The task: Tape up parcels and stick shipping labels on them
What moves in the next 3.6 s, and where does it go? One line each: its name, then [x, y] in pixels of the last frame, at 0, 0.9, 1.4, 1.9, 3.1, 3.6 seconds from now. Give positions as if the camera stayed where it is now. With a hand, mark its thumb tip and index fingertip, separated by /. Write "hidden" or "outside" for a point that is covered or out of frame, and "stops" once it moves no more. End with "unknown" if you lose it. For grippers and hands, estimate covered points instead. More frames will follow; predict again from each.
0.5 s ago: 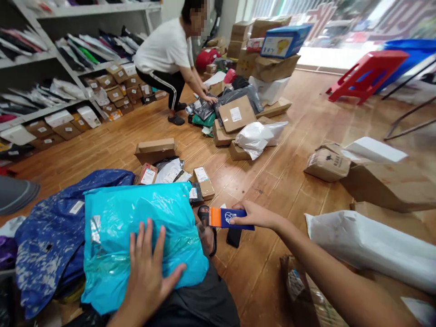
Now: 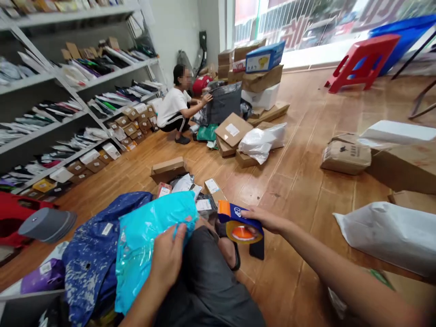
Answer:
turquoise plastic mailer parcel: [151, 241] [153, 277] [161, 264] [164, 256] [153, 253] [132, 239]
blue and orange tape dispenser: [240, 224] [112, 269] [119, 280] [237, 246] [224, 229] [191, 199]
left hand: [184, 223]/[189, 218] [75, 297]/[105, 280] [124, 268]/[134, 269] [125, 270]/[138, 271] [185, 295]/[175, 261] [122, 205]/[135, 197]
right hand: [239, 211]/[244, 224] [93, 269]/[128, 270] [101, 286]/[140, 278] [231, 255]/[235, 239] [224, 232]/[233, 233] [193, 181]/[197, 203]

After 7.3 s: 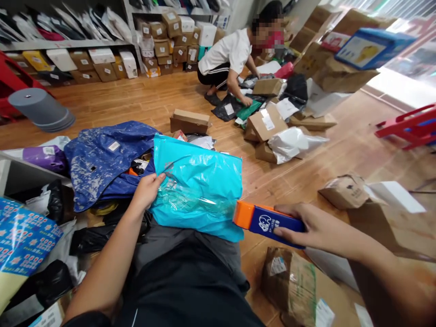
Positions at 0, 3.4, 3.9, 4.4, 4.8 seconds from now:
turquoise plastic mailer parcel: [198, 189] hidden [214, 160] [211, 158] [217, 143]
blue and orange tape dispenser: [268, 224] [246, 249] stops
white shipping label: [236, 194] [236, 194] [237, 190] [240, 181] [227, 167]

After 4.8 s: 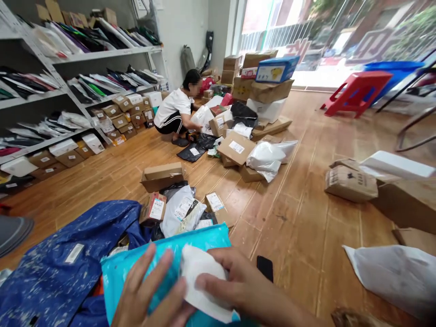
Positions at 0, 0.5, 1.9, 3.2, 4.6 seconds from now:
turquoise plastic mailer parcel: [163, 277] outside stops
white shipping label: [204, 282] [167, 309] outside outside outside
left hand: [176, 295]/[177, 274] [165, 305]/[159, 316] [146, 293]/[156, 276] [180, 319]/[181, 308] outside
right hand: [202, 290]/[207, 286] [176, 286]/[177, 294] outside [179, 309]/[182, 316] outside

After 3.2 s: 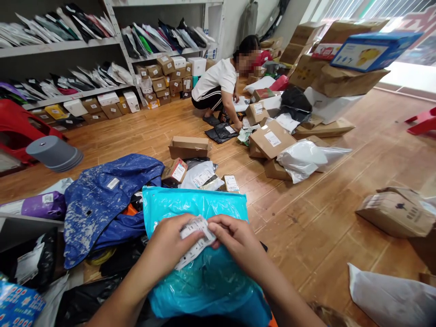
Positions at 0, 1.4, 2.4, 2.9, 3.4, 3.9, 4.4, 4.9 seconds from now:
white shipping label: [195, 241] [196, 266] [200, 222] [197, 224] [195, 222] [194, 217] stops
translucent label backing paper: hidden hidden [252, 224] [243, 271] [233, 250] [230, 255] [229, 252] hidden
left hand: [204, 231]/[204, 228] [202, 254]/[212, 253] [174, 207]/[170, 204] [177, 209]/[174, 207] [177, 208]/[175, 206] [179, 209]/[175, 202] [177, 209]/[174, 198] [200, 245]/[196, 207]
right hand: [207, 223]/[204, 232] [205, 244]/[207, 251] [283, 214]/[282, 226] [229, 221]/[223, 228] [214, 209]/[214, 213] [210, 211]/[214, 209] [208, 209]/[216, 198] [205, 230]/[198, 214]

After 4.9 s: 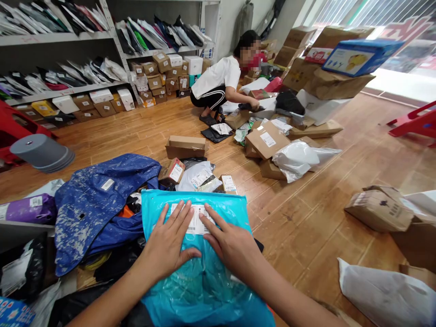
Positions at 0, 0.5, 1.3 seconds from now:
turquoise plastic mailer parcel: [201, 257] [198, 251] [202, 271]
left hand: [201, 249]/[197, 210] [192, 241]/[179, 199] [161, 218]/[163, 209]
right hand: [206, 234]/[198, 216] [205, 238]/[204, 207] unknown

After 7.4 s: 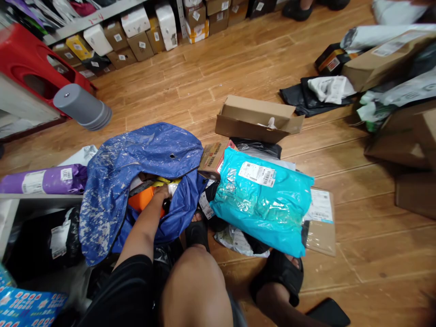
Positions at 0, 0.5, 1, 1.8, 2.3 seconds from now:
small white plastic parcel: [173, 189] [170, 189] [154, 225] hidden hidden
left hand: [175, 188]/[172, 185] [172, 190]/[169, 186] [158, 227]/[158, 210] unknown

